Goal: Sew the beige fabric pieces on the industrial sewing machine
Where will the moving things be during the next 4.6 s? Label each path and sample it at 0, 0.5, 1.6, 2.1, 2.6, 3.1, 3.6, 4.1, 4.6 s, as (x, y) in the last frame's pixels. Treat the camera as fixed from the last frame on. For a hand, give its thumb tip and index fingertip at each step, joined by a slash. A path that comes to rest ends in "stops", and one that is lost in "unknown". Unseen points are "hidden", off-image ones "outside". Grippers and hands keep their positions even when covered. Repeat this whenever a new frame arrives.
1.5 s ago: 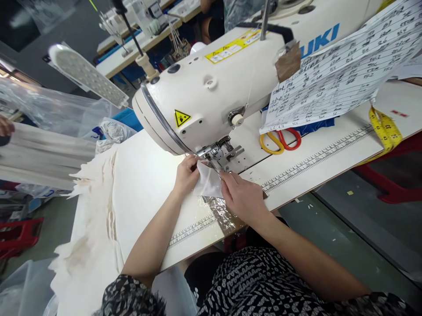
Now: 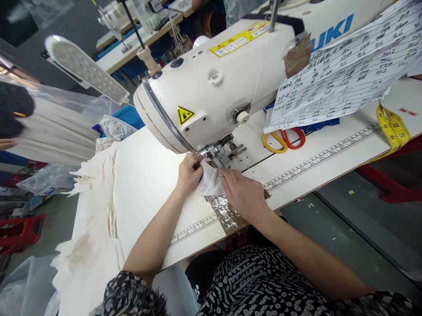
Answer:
sheer beige fabric piece: (211, 181) (221, 202) (234, 205) (234, 202) (230, 197) (223, 190) (221, 186) (222, 186) (200, 162)
wooden-handled awl: (220, 171) (244, 211) (255, 209) (249, 203) (243, 199) (233, 185) (234, 187) (238, 190) (265, 187)
left hand: (203, 163)/(205, 165) (205, 171)/(215, 169) (213, 180)/(216, 165) (217, 183)/(217, 168) (219, 186)/(219, 171) (212, 178)/(213, 164) (213, 179)/(215, 166) (217, 184)/(220, 171) (217, 185)/(219, 170)
right hand: (224, 177)/(221, 170) (239, 208)/(235, 200) (260, 215)/(249, 210) (255, 207)/(244, 199) (246, 200)/(238, 197) (238, 193)/(233, 188) (234, 194)/(229, 189) (237, 196)/(231, 192) (256, 189)/(252, 187)

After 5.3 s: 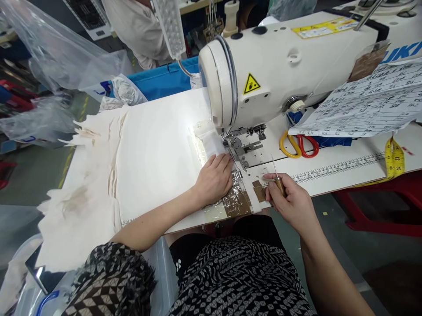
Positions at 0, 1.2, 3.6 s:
sheer beige fabric piece: (214, 146) (203, 138) (195, 115)
wooden-handled awl: (278, 183) (233, 168) (239, 167)
left hand: (233, 174)/(233, 160) (224, 162)/(229, 154) (100, 200)/(108, 201)
right hand: (268, 181)/(264, 179) (231, 175)/(226, 168) (242, 174)/(238, 165)

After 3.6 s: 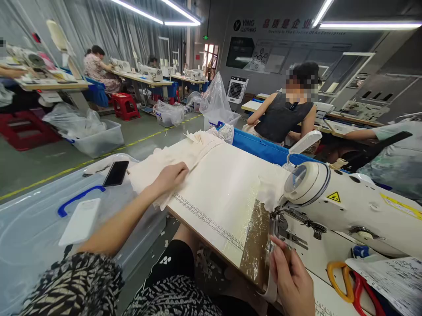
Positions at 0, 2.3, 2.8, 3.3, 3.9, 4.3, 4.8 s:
sheer beige fabric piece: (185, 160) (257, 264) (262, 259) (270, 258) (274, 266) (262, 259) (266, 255)
wooden-handled awl: (274, 241) hidden hidden hidden (292, 313) (278, 305) (279, 296)
left hand: (184, 170)/(184, 174) (266, 233)/(269, 219) (265, 235)/(269, 227) (265, 236)/(270, 228) (266, 236)/(271, 228) (262, 225)/(266, 223) (263, 224)/(267, 219)

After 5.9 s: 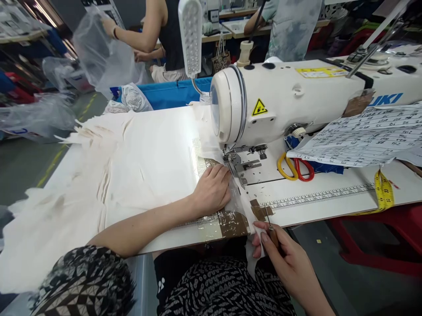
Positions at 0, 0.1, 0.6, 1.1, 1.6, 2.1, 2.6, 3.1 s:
sheer beige fabric piece: (240, 198) (240, 198) (240, 195) (239, 191) (244, 204) (247, 208) (249, 216) (247, 212)
wooden-handled awl: (272, 234) (273, 233) (268, 219) (262, 200) (260, 203) stops
left hand: (230, 187)/(230, 173) (230, 186)/(230, 173) (225, 181)/(227, 170) (212, 196)/(209, 192) (204, 209)/(207, 207) (208, 207)/(209, 203) stops
right hand: (260, 231)/(251, 226) (263, 231)/(253, 224) (255, 222)/(243, 212) (252, 206)/(242, 199) (252, 210)/(239, 199) (252, 210)/(243, 198) (252, 215)/(241, 198) (250, 212)/(242, 201)

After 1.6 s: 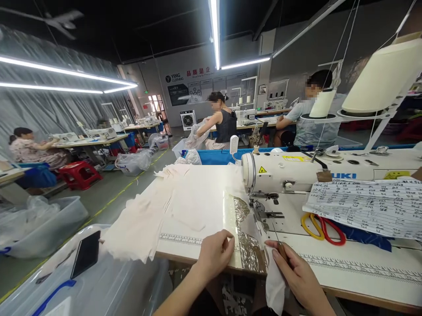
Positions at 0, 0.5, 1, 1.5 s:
sheer beige fabric piece: (265, 246) (268, 252) stops

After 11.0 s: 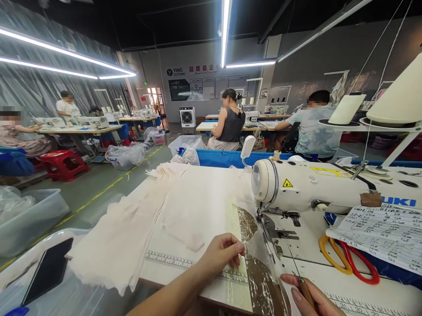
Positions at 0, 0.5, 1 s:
left hand: (250, 244)/(240, 253) (253, 252)/(243, 258) (247, 250)/(236, 255)

